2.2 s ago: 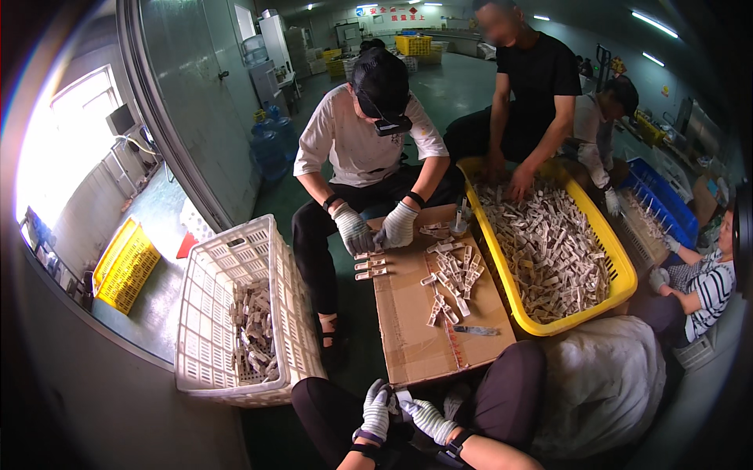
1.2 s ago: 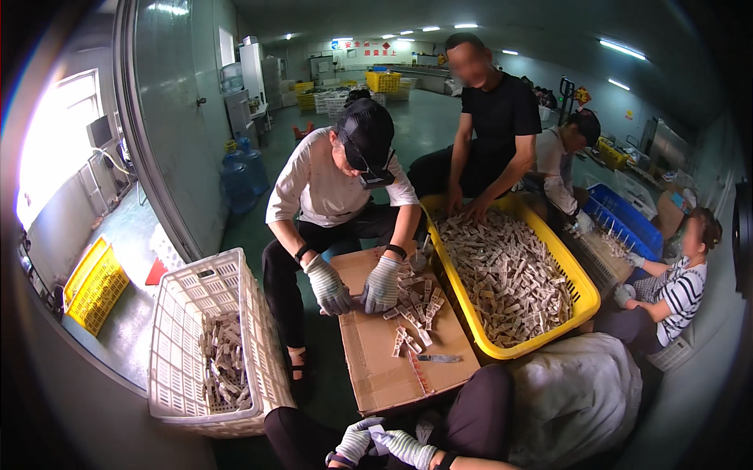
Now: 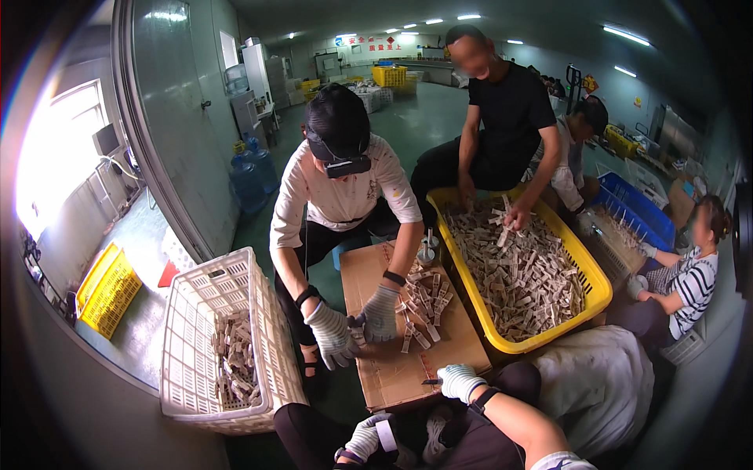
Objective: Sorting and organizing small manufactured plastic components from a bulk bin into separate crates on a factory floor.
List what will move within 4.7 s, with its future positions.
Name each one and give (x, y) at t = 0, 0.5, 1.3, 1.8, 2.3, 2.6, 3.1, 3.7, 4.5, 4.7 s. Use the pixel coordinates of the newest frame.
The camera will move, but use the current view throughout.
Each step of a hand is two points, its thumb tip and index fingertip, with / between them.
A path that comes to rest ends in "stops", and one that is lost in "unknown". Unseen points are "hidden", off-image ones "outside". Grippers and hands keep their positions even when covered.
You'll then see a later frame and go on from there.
roll of tape: (386, 436) (386, 437) (387, 432) (389, 438) (393, 440) (388, 441) (387, 443) (383, 396) (393, 340) (395, 338)
flat metal blade: (438, 381) (442, 379) (437, 381) (429, 384) (402, 394) (384, 399) (407, 376) (433, 347) stops
left hand: (385, 424)/(389, 417) (388, 426)/(391, 419) (388, 423)/(389, 414) (393, 426)/(391, 419) (397, 428)/(397, 420) (392, 429)/(396, 421) (389, 435)/(390, 425) (377, 393)/(376, 375) (395, 324)/(399, 320) (394, 322)/(387, 303)
right hand: (446, 384)/(446, 381) (448, 383)/(447, 380) (446, 385)/(445, 381) (436, 390)/(437, 384) (396, 405)/(397, 404) (396, 409)/(394, 407) (418, 387)/(416, 385) (394, 372)/(391, 364) (396, 340)/(393, 349) (396, 334)/(388, 340)

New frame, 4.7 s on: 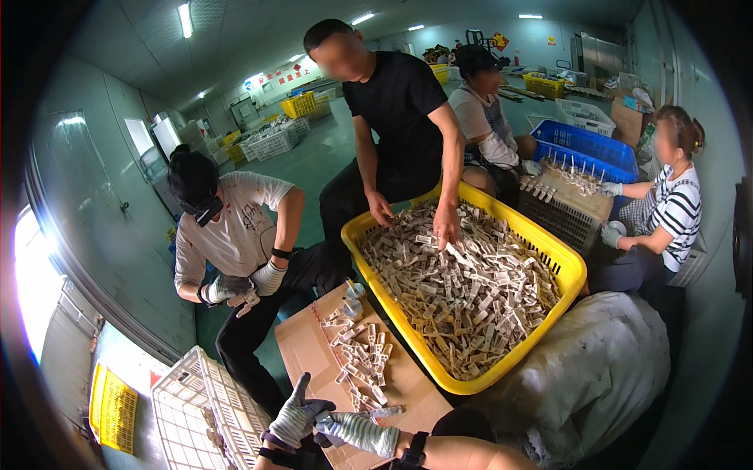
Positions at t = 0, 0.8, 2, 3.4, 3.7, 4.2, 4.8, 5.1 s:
roll of tape: (322, 428) (300, 441) (303, 432) (323, 451) outside outside outside outside
left hand: (322, 406)/(313, 384) (276, 336)/(243, 339) (274, 341)/(247, 350) (261, 382)/(243, 385) (329, 458)/(329, 454) (341, 469)/(349, 464) (340, 469)/(348, 465) (338, 469)/outside
right hand: (321, 425)/(317, 431) (299, 469)/(295, 461) (302, 459)/(299, 451) outside/(315, 466) outside outside outside outside

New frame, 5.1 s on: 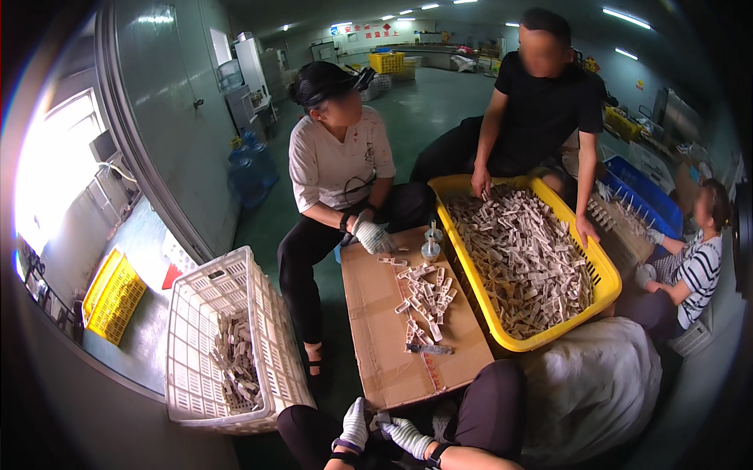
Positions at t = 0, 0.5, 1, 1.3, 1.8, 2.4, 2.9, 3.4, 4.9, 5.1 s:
left hand: (362, 401)/(370, 404) (360, 401)/(368, 402) (366, 412)/(369, 408) (377, 420)/(380, 415) (381, 418)/(385, 417) (381, 419)/(389, 419) (376, 429)/(379, 427) (383, 422)/(393, 425) unknown

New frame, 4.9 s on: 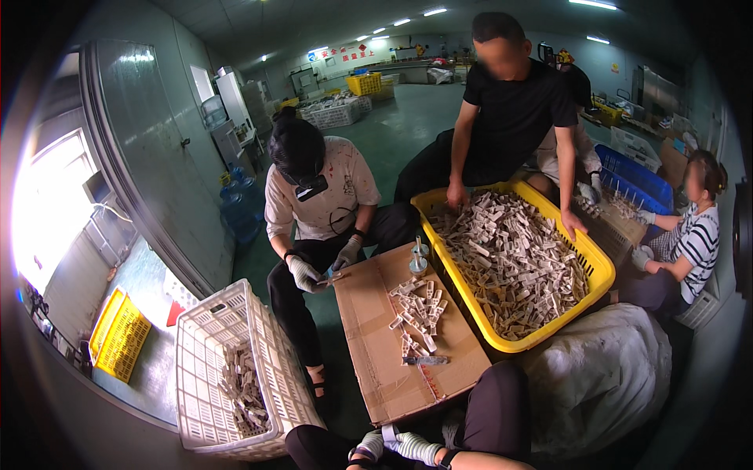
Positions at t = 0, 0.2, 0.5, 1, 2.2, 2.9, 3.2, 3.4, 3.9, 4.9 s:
roll of tape: (389, 437) (378, 440) (388, 440) (392, 442) (396, 448) (397, 448) (397, 449) (399, 450) (398, 445) hidden
flat metal blade: (425, 361) (425, 361) (425, 361) (425, 361) (425, 361) (425, 361) (417, 361) (416, 362) (442, 382) (444, 382)
right hand: (389, 446)/(388, 444) (379, 449)/(378, 449) (390, 446)/(386, 447) (393, 446)/(389, 448) (429, 347)/(439, 310) (404, 311)/(410, 295) (430, 368)/(429, 354) (427, 365)/(426, 353) (437, 376)/(434, 370) (492, 292)/(477, 272)

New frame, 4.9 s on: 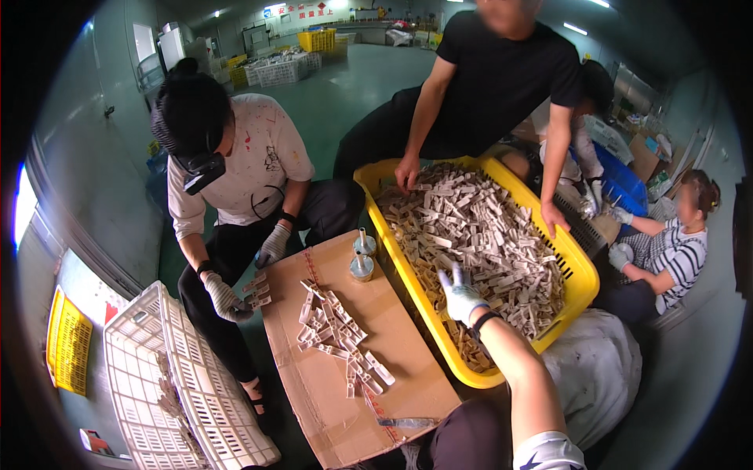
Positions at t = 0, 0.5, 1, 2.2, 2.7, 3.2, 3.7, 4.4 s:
handful of beige plastic clips: hidden (444, 254) (449, 266) (369, 327) (354, 332) hidden hidden hidden
handful of beige plastic clips: hidden hidden hidden hidden hidden hidden (471, 312) (453, 308)
right hand: (461, 302)/(443, 274) (440, 266)/(433, 256) (447, 279)/(441, 272) (368, 310)/(365, 289) (340, 307)/(348, 277) (422, 278)/(432, 260) (463, 321)/(479, 306) (451, 324)/(454, 310)

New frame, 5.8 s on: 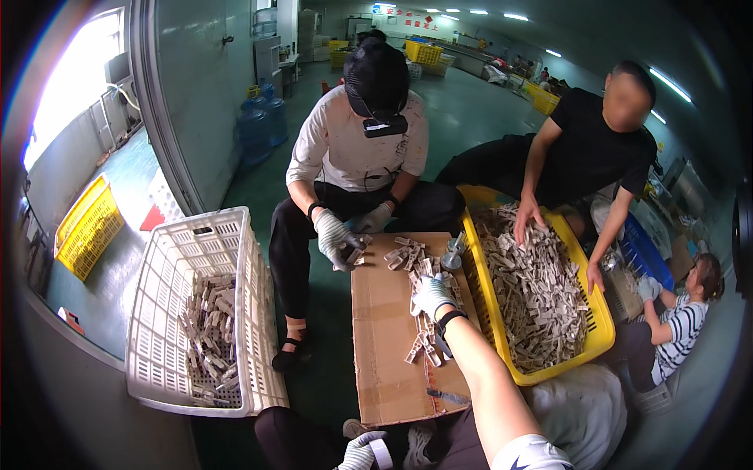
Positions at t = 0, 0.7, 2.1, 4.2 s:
right hand: (417, 303)/(422, 286) (447, 297)/(464, 286) unknown

